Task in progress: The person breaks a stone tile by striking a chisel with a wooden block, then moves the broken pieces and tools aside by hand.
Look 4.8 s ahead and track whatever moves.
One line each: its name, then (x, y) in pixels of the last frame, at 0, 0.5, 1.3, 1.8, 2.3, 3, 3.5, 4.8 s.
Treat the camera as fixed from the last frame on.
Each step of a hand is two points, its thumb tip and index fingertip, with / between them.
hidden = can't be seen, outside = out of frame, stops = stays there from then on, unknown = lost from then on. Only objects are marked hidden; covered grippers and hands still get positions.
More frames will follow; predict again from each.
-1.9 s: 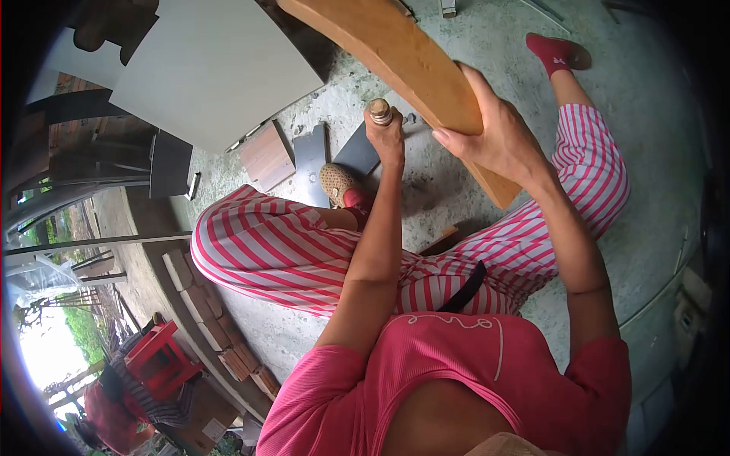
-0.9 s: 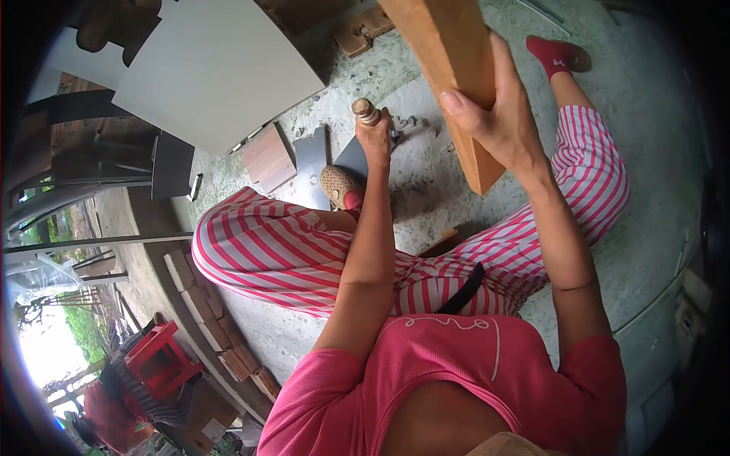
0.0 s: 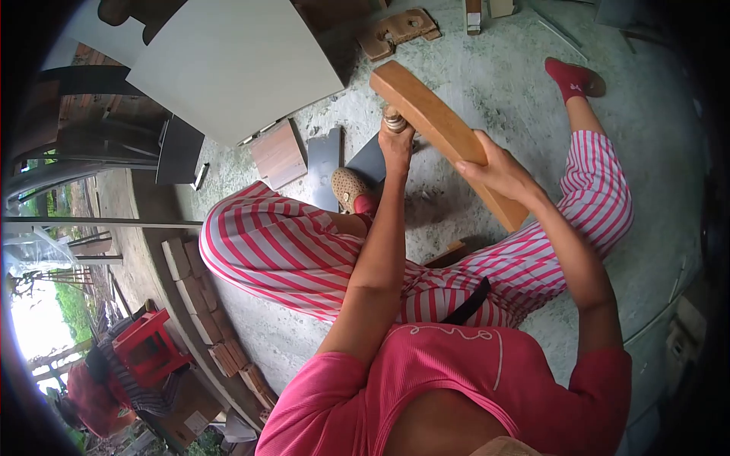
long wooden block: (449, 137) (488, 131) (487, 126) (489, 132) (486, 132) (479, 140) (476, 146) (370, 104)
wooden-handled chisel: (396, 123) (364, 140) (376, 122) (369, 104) (364, 101) (353, 111) (350, 116) (367, 112)
left hand: (412, 119)/(404, 116) (364, 129)/(366, 131) (377, 104)/(372, 109) (375, 85)/(364, 89) (365, 80)/(347, 82) (356, 92)/(329, 96) (351, 98)/(332, 103) (374, 96)/(363, 101)
right hand: (459, 163)/(464, 134) (494, 141)/(490, 136) (491, 130)/(490, 130) (489, 133)/(492, 135) (485, 136)/(491, 135) (476, 146)/(486, 143) (473, 153)/(485, 147) (370, 122)/(388, 73)

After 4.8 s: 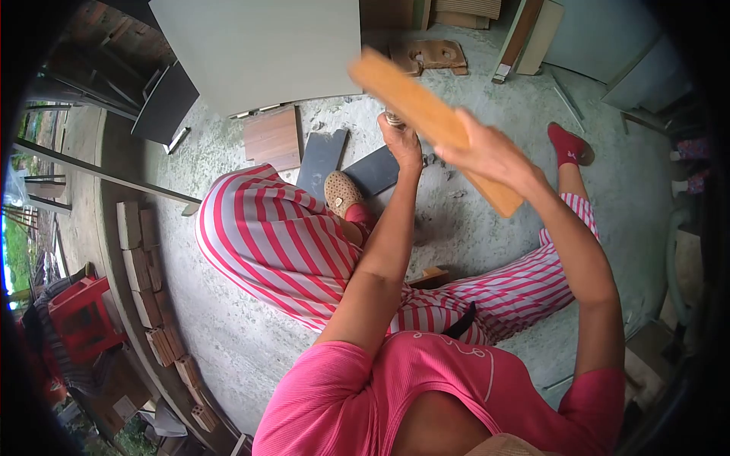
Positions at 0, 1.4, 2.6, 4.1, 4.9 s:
long wooden block: (439, 125) (458, 82) (498, 208) (499, 152) (460, 94)
wooden-handled chisel: (398, 125) (400, 124) (381, 112) (402, 122) (409, 123)
left hand: (410, 113)/(397, 114) (411, 112)/(399, 112) (389, 101)/(377, 100) (416, 115)/(403, 111) (423, 120)/(411, 116)
right hand: (444, 143)/(459, 103) (455, 117)/(462, 69) (502, 224)/(497, 214) (502, 187)/(507, 163) (464, 154)/(481, 109)

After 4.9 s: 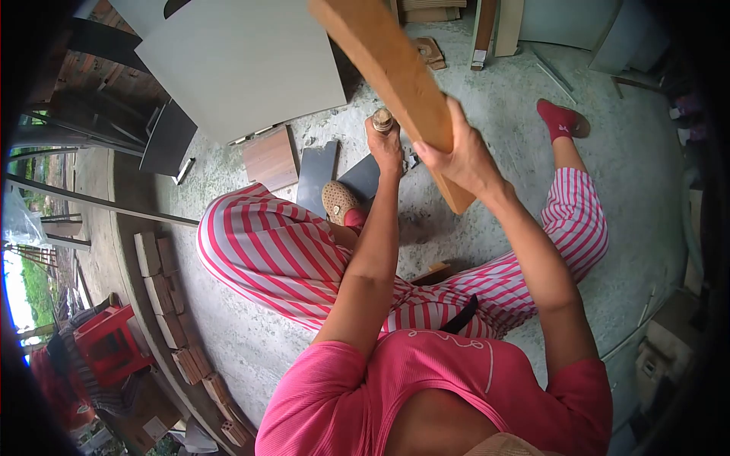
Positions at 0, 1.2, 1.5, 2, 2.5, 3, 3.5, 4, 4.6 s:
long wooden block: (408, 89) (412, 150) (454, 147) (484, 179) (487, 189) (463, 177) (456, 177) (456, 181) (456, 184)
wooden-handled chisel: (384, 125) (379, 127) (378, 128) (353, 125) (360, 123) (346, 132) (342, 134) (358, 135) (381, 137)
left hand: (397, 120)/(385, 118) (392, 132)/(390, 128) (388, 117)/(379, 118) (358, 111)/(352, 114) (366, 107)/(357, 112) (345, 121)/(346, 123) (332, 123)/(333, 126) (336, 123)/(339, 128) (377, 119)/(372, 125)
right hand: (419, 145)/(436, 98) (419, 178)/(426, 154) (466, 172)/(461, 155) (493, 201)/(484, 190) (494, 205)/(485, 194) (466, 187)/(463, 186) (460, 187)/(460, 183) (459, 192)/(461, 184) (456, 198)/(464, 187)

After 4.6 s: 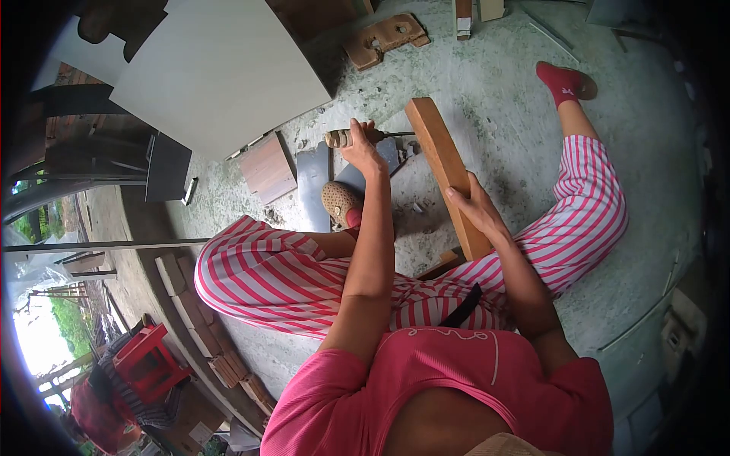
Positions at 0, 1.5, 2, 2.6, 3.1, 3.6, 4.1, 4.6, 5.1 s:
long wooden block: (449, 174) (411, 149) (427, 150) (422, 156) (459, 112) (487, 97) (392, 117) (404, 106) (442, 111)
wooden-handled chisel: (363, 136) hidden (388, 119) (368, 118) (352, 117) (368, 122) (366, 124) (371, 120) (335, 134)
left hand: (354, 118)/(352, 124) (408, 117)/(401, 107) (410, 117)/(401, 114) (407, 118)/(398, 111) (363, 105)/(358, 106) (379, 109)/(367, 112) (378, 112)/(368, 114) (383, 110)/(373, 112) (334, 118)/(333, 124)
right hand: (449, 191)/(460, 174) (423, 184)/(439, 140) (440, 181)/(455, 146) (432, 185)/(441, 150) (474, 160)/(468, 126) (490, 134)/(479, 82) (409, 170)/(418, 126) (428, 165)/(439, 110) (459, 164)/(464, 120)

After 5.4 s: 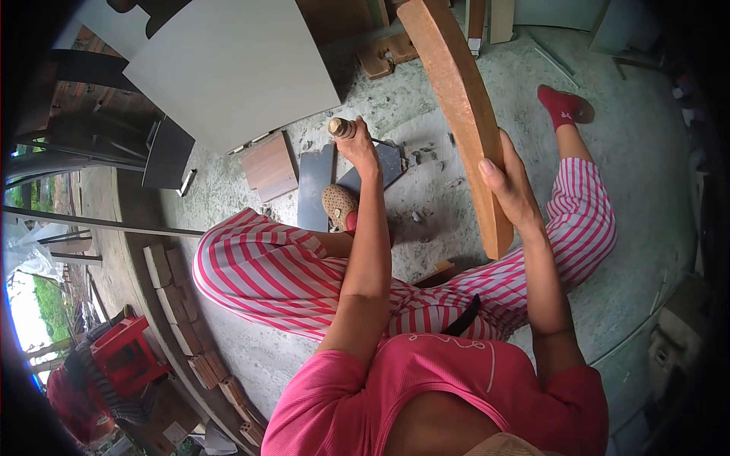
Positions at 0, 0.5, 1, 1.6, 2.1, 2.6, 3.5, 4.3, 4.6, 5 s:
long wooden block: (461, 112) (457, 100) (403, 97) (439, 82) (482, 155) (480, 185) (448, 185) (485, 172) (473, 169) (475, 165)
wooden-handled chisel: (354, 135) (368, 130) (371, 129) (373, 130) (360, 171) (372, 162) (373, 179) (388, 187) (374, 191) (376, 193)
left hand: (357, 117)/(354, 125) (380, 117)/(371, 121) (384, 119)/(375, 119) (382, 119)/(373, 122) (351, 146)/(350, 150) (365, 141)/(363, 146) (368, 154)/(364, 159) (386, 166)/(381, 170) (372, 171)/(370, 176) (373, 173)/(372, 179)

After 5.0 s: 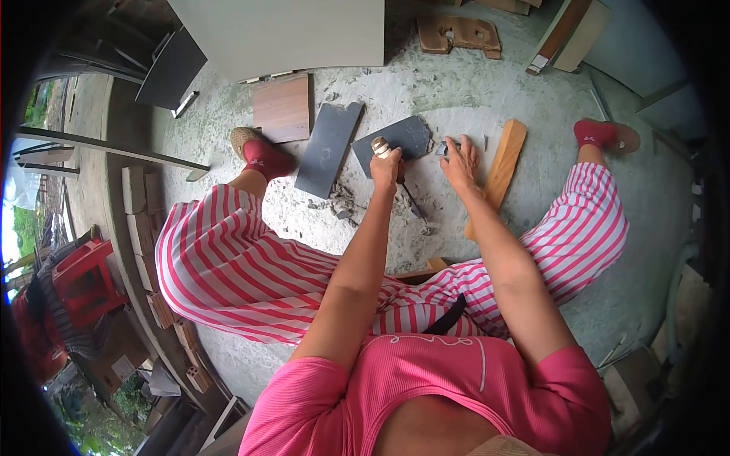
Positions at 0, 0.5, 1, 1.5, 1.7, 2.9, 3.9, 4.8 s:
long wooden block: (498, 179) (498, 179) (498, 179) (498, 179) (498, 179) (498, 179) (499, 180) (569, 143)
wooden-handled chisel: (394, 171) (393, 168) (387, 172) (389, 168) (387, 172) (376, 145) (433, 128) (448, 123)
small dark tile shard: (443, 149) (469, 129) stops
left hand: (398, 149)/(394, 154) (396, 146)/(393, 153) (388, 152)/(385, 156) (384, 143)/(385, 150) (377, 143)/(381, 152) (374, 115)/(367, 126) (451, 123)/(441, 118) (464, 127)/(453, 116)
right hand: (445, 158)/(451, 135) (468, 138)/(474, 127) (404, 149)/(393, 121) (409, 150)/(411, 136) (413, 166)/(412, 154) (460, 154)/(458, 145) (483, 184)/(505, 190) (542, 169)/(560, 141)

